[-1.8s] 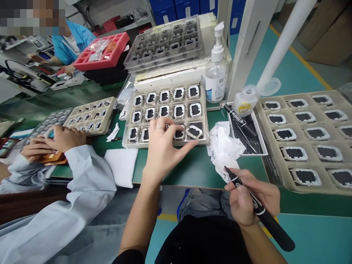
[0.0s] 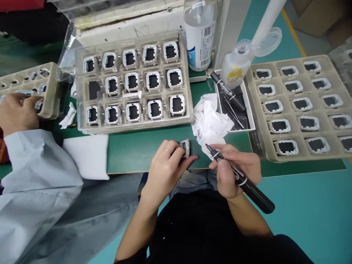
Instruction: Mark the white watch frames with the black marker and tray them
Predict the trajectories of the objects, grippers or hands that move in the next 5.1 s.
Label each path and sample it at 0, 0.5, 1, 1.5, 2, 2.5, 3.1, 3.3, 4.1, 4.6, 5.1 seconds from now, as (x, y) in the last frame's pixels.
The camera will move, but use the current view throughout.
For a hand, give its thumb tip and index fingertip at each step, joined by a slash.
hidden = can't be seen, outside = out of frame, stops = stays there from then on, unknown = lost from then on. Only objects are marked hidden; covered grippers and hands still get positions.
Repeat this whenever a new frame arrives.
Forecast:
black marker pen: (241, 179) (238, 177) (228, 174) (228, 173) (228, 173) (226, 174) (225, 175) (223, 176) (221, 178) (226, 175) (235, 175)
white watch frame: (185, 149) (187, 149) (192, 150) stops
left hand: (195, 156)/(188, 158) (195, 156)/(192, 141) (198, 155)/(195, 143) (197, 154)/(194, 143) (196, 154)/(195, 143) (196, 153)/(195, 143) (196, 154)/(194, 143) (195, 154)/(194, 143) (196, 154)/(194, 143) (198, 156)/(194, 142) (207, 163)/(195, 143)
right hand: (217, 162)/(223, 157) (210, 159)/(213, 157) (201, 155)/(201, 159) (201, 153)/(201, 156) (202, 152)/(202, 156) (201, 152)/(199, 159) (199, 152)/(197, 158) (197, 153)/(196, 160) (197, 154)/(195, 160) (199, 153)/(199, 161) (202, 158)/(204, 170)

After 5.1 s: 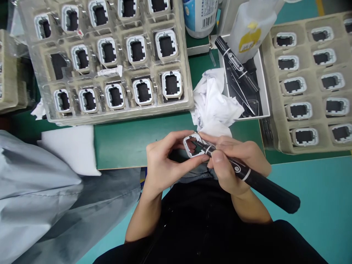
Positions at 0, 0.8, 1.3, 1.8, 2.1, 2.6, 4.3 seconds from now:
black marker pen: (247, 175) (242, 181) (236, 177) (237, 177) (237, 176) (240, 179) hidden
white watch frame: (194, 145) (193, 143) (193, 143) (194, 144) (194, 143) (194, 144) (39, 57)
left hand: (210, 157)/(196, 134) (203, 155)/(198, 132) (199, 149)/(200, 132) (199, 148)/(201, 133) (199, 148)/(202, 134) (205, 153)/(201, 132) (67, 64)/(32, 30)
right hand: (206, 152)/(208, 168) (206, 154)/(206, 165) (202, 149)/(202, 157) (202, 148)/(204, 155) (202, 148)/(203, 155) (204, 152)/(205, 161) unknown

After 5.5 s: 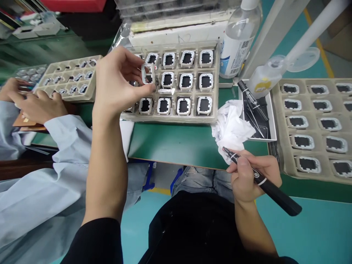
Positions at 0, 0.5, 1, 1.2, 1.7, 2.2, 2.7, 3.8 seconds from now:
black marker pen: (262, 181) (259, 179) (261, 180) (260, 180) (247, 176) (248, 174) (244, 175) (244, 177)
white watch frame: (148, 74) (203, 145) (212, 144) (212, 146) (211, 150) stops
left hand: (166, 92)/(141, 67) (199, 138)/(210, 134) (213, 152)/(217, 133) (217, 156)/(219, 137) (213, 156)/(215, 142) stops
right hand: (239, 158)/(243, 163) (239, 157)/(242, 161) (241, 158)/(242, 161) (241, 158)/(242, 160) (221, 155)/(223, 158) (220, 154)/(222, 153) (219, 153)/(218, 153) (220, 154)/(220, 158)

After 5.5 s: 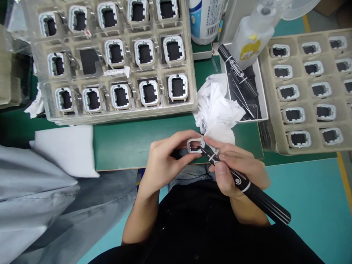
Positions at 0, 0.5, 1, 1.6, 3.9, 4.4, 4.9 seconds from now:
black marker pen: hidden (240, 179) (260, 176) (259, 170) (249, 174) (252, 174) (253, 175)
white watch frame: (196, 145) (197, 147) (194, 145) (92, 59) hidden hidden (85, 59)
white watch frame: (114, 54) (114, 54) (114, 54) (114, 54) hidden hidden (92, 132)
left hand: (202, 153)/(200, 139) (209, 161)/(203, 137) (209, 159)/(199, 135) (87, 67)/(71, 10) unknown

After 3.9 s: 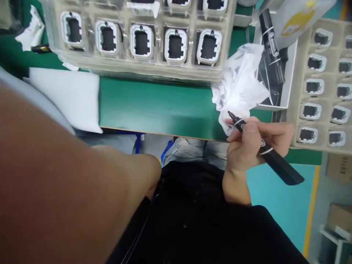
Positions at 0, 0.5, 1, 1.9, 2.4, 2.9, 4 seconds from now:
black marker pen: (266, 149) (267, 150) (267, 152) (256, 145) (257, 145) (254, 146) (252, 147)
white watch frame: hidden hidden (122, 62) (208, 118) stops
right hand: (251, 122)/(251, 132) (250, 124)/(249, 130) (248, 127)/(249, 129) (225, 120)/(229, 124) (225, 120)/(230, 122) (222, 120)/(227, 126) (222, 122)/(225, 127)

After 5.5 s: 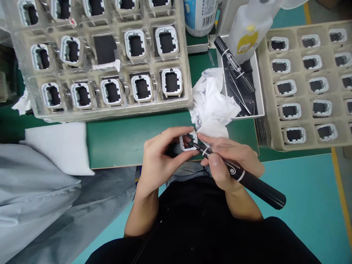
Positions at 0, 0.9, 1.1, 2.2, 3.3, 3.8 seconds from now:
black marker pen: (239, 173) (237, 176) (236, 175) (255, 175) (250, 170) (254, 174)
white watch frame: (189, 142) (190, 138) (190, 138) (64, 39) hidden (65, 38)
white watch frame: (135, 45) (135, 45) (135, 45) (135, 45) (129, 40) (162, 117)
left hand: (200, 152)/(195, 130) (197, 148)/(197, 124) (193, 147)/(194, 120) (119, 76)/outside (144, 27)/(126, 17) (181, 132)/(170, 90)
right hand: (203, 153)/(207, 159) (203, 156)/(207, 157) (203, 153)/(206, 156) (223, 149)/(228, 153) (223, 148)/(226, 150) (228, 150)/(231, 150)

